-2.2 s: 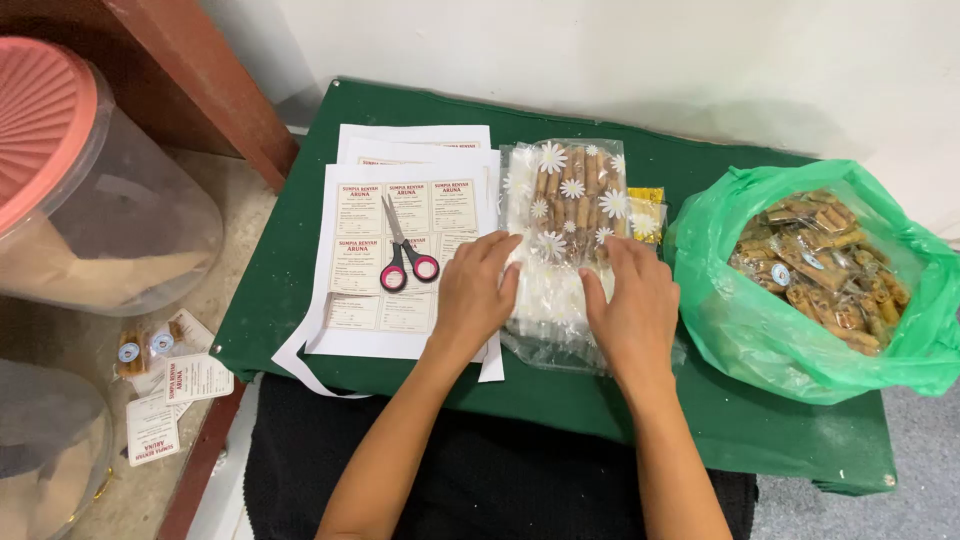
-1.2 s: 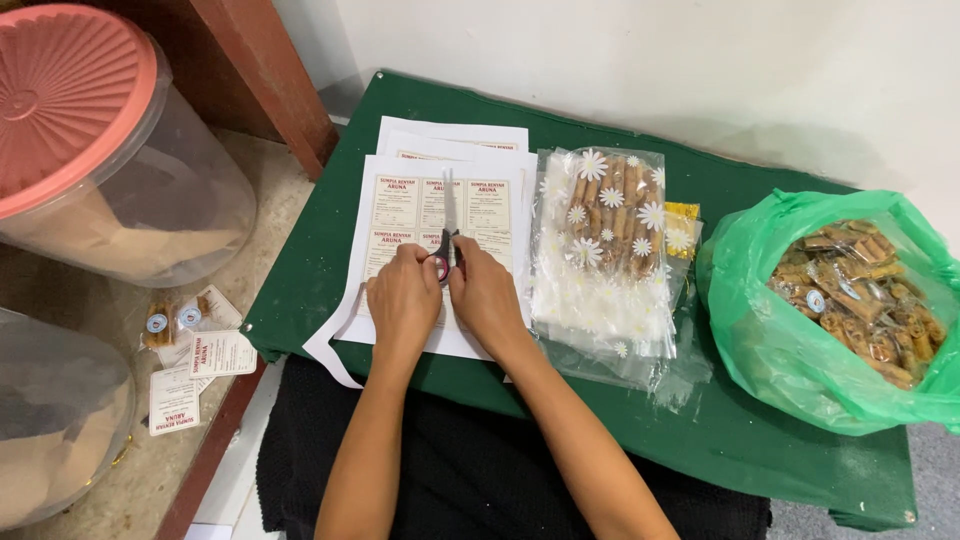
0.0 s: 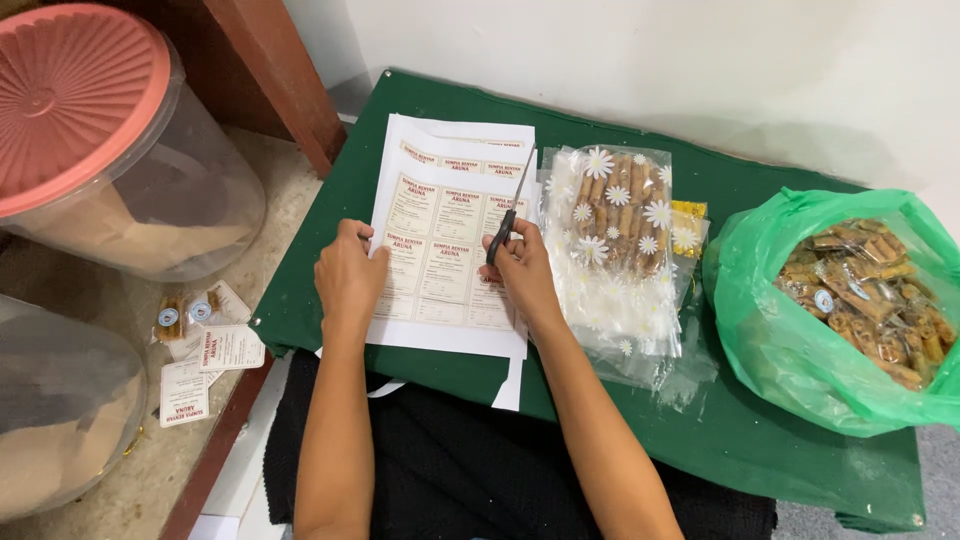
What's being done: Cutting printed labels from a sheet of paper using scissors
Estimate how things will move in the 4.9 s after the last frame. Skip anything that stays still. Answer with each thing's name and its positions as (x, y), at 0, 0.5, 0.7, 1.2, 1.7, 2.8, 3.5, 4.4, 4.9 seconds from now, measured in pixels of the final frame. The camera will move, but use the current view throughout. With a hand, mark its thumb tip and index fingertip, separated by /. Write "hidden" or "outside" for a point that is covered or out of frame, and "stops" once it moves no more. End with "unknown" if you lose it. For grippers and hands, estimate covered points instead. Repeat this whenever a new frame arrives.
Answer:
black and pink scissors: (507, 222) (567, 209) (631, 217) (816, 241) (843, 240) (632, 283) (658, 285) (672, 287) (673, 287)
partly cut sheet of printed labels: (447, 225) (425, 190) (444, 182) (579, 214) (639, 229) (562, 149) (564, 196) stops
left hand: (380, 251)/(367, 237) (340, 224)/(341, 217) (343, 217)/(348, 206) (501, 260)/(499, 236) (563, 265)/(572, 256) (550, 214)/(541, 198) (570, 257)/(561, 230) (571, 266)/(566, 239) (570, 267)/(566, 242)
right hand: (484, 238)/(500, 226) (515, 227)/(542, 204) (558, 221)/(592, 212) (708, 248)/(754, 231) (746, 246)/(789, 236) (590, 313)/(596, 299) (633, 313)/(619, 295) (648, 318)/(626, 298) (644, 318)/(626, 299)

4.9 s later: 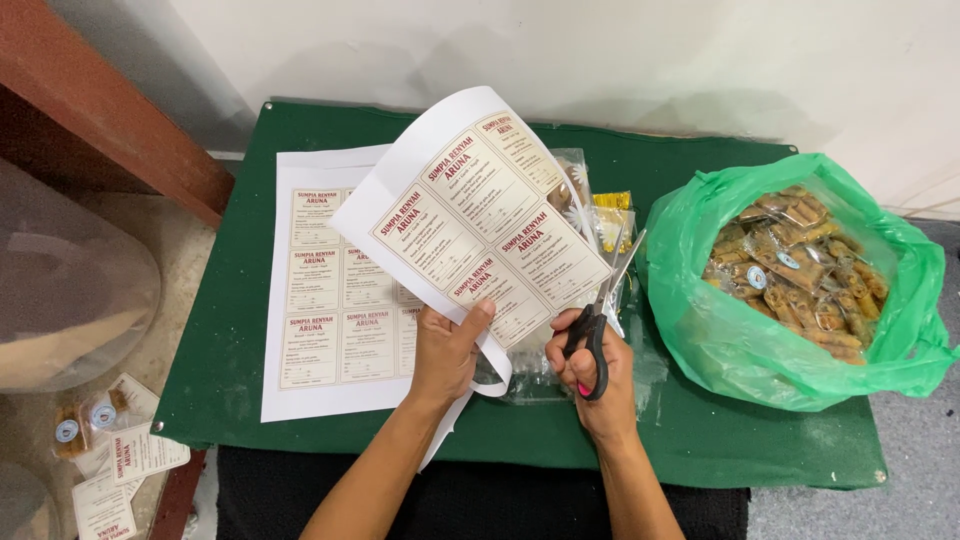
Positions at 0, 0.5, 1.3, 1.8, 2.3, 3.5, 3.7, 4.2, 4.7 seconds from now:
black and pink scissors: (597, 310) (596, 311) (595, 312) (603, 319) (617, 331) (625, 350) (627, 346) (621, 333) (614, 329)
partly cut sheet of printed labels: (480, 224) (480, 225) (484, 228) (482, 224) (489, 214) (510, 214) (516, 213) (558, 224) (572, 243)
right hand: (575, 347)/(557, 322) (573, 349)/(558, 322) (570, 351)/(559, 324) (574, 363)/(569, 338) (608, 385)/(594, 361) (612, 400)/(606, 391) (618, 396)/(607, 385) (606, 386)/(597, 367) (599, 375)/(592, 359)

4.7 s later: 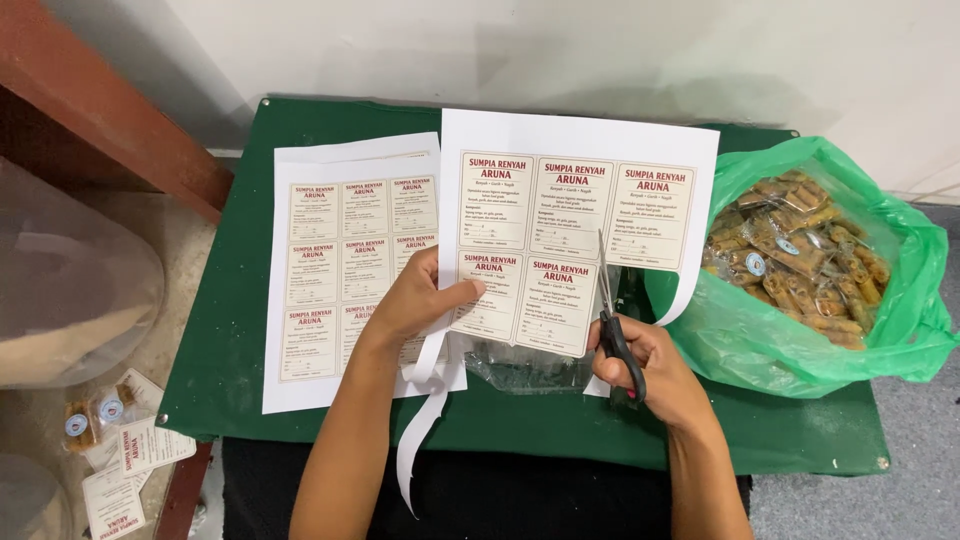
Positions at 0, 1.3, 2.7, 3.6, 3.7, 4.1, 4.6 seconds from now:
black and pink scissors: (610, 318) (607, 319) (614, 332) (619, 339) (616, 327) (596, 309) (584, 311)
partly cut sheet of printed labels: (567, 233) (571, 241) (574, 250) (587, 250) (579, 242) (572, 232) (580, 226)
left hand: (484, 293)/(490, 269) (484, 294)/(493, 272) (478, 303)/(488, 286) (476, 251)/(491, 251) (434, 199)/(476, 216) (418, 254)/(510, 234) (493, 294)/(469, 223)
right hand: (595, 364)/(589, 349) (591, 370)/(591, 351) (603, 385)/(604, 364) (616, 395)/(607, 372) (615, 383)/(601, 363) (575, 358)/(565, 344) (544, 343)/(559, 340)

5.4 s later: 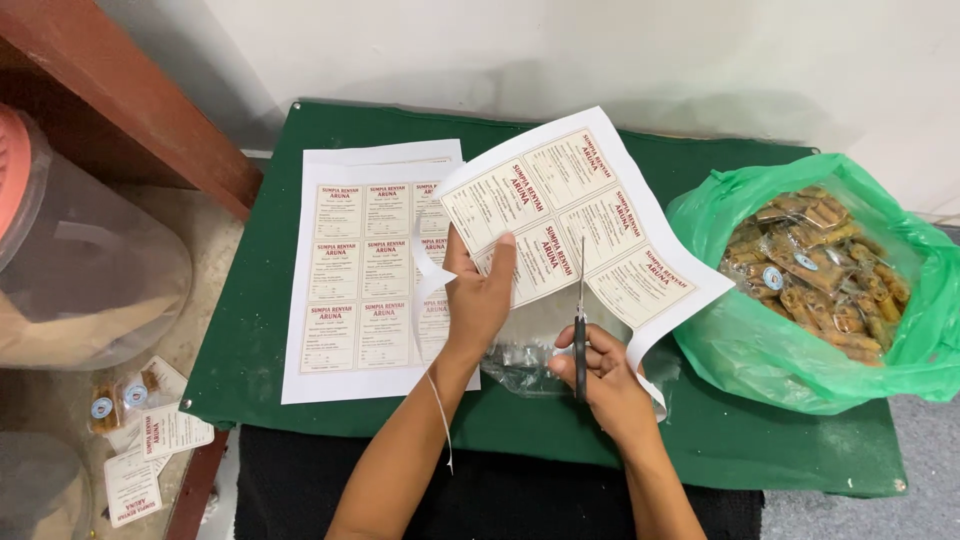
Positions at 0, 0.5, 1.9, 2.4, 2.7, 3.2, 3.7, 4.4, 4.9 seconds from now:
black and pink scissors: (581, 318) (577, 328) (583, 339) stops
partly cut sheet of printed labels: (570, 225) (561, 231) (559, 241) (559, 243) (560, 239) (563, 245) stops
left hand: (507, 236)/(486, 202) (497, 244)/(477, 208) (506, 247)/(488, 213) (506, 249)/(490, 214) (506, 250)/(490, 214) (509, 251)/(492, 215) stops
right hand: (551, 360)/(562, 353) (560, 373)/(556, 358) (576, 388)/(571, 374) stops

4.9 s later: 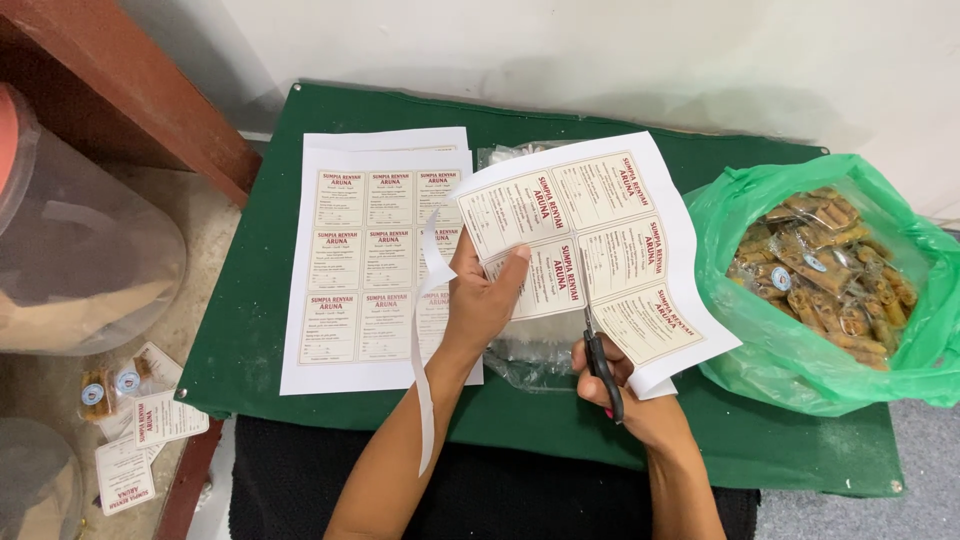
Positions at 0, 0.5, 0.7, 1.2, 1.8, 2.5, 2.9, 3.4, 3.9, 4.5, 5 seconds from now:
black and pink scissors: (590, 333) (588, 329) (588, 324) (593, 322) (601, 284) (593, 292) (594, 294) (600, 265) (585, 280) stops
partly cut sheet of printed labels: (579, 240) (579, 238) (575, 236) (584, 230) (604, 201) (604, 206) (598, 203) (607, 184) (589, 195) stops
left hand: (524, 249)/(508, 211) (523, 242)/(513, 220) (520, 237)/(508, 217) (526, 234)/(515, 213) (540, 196)/(526, 171) (518, 167)/(532, 166) (530, 213)/(523, 184) (531, 206)/(514, 181) (521, 190)/(513, 178) (523, 200)/(516, 186) (525, 201)/(516, 187)
right hand: (579, 381)/(576, 371) (564, 379)/(566, 359) (567, 374)/(566, 355) (567, 370)/(567, 352) (576, 325)/(575, 303) (568, 332)/(567, 316) (568, 335)/(567, 327) (573, 309)/(577, 303) (556, 320)/(555, 295) (558, 322)/(561, 306) (557, 323)/(561, 302)

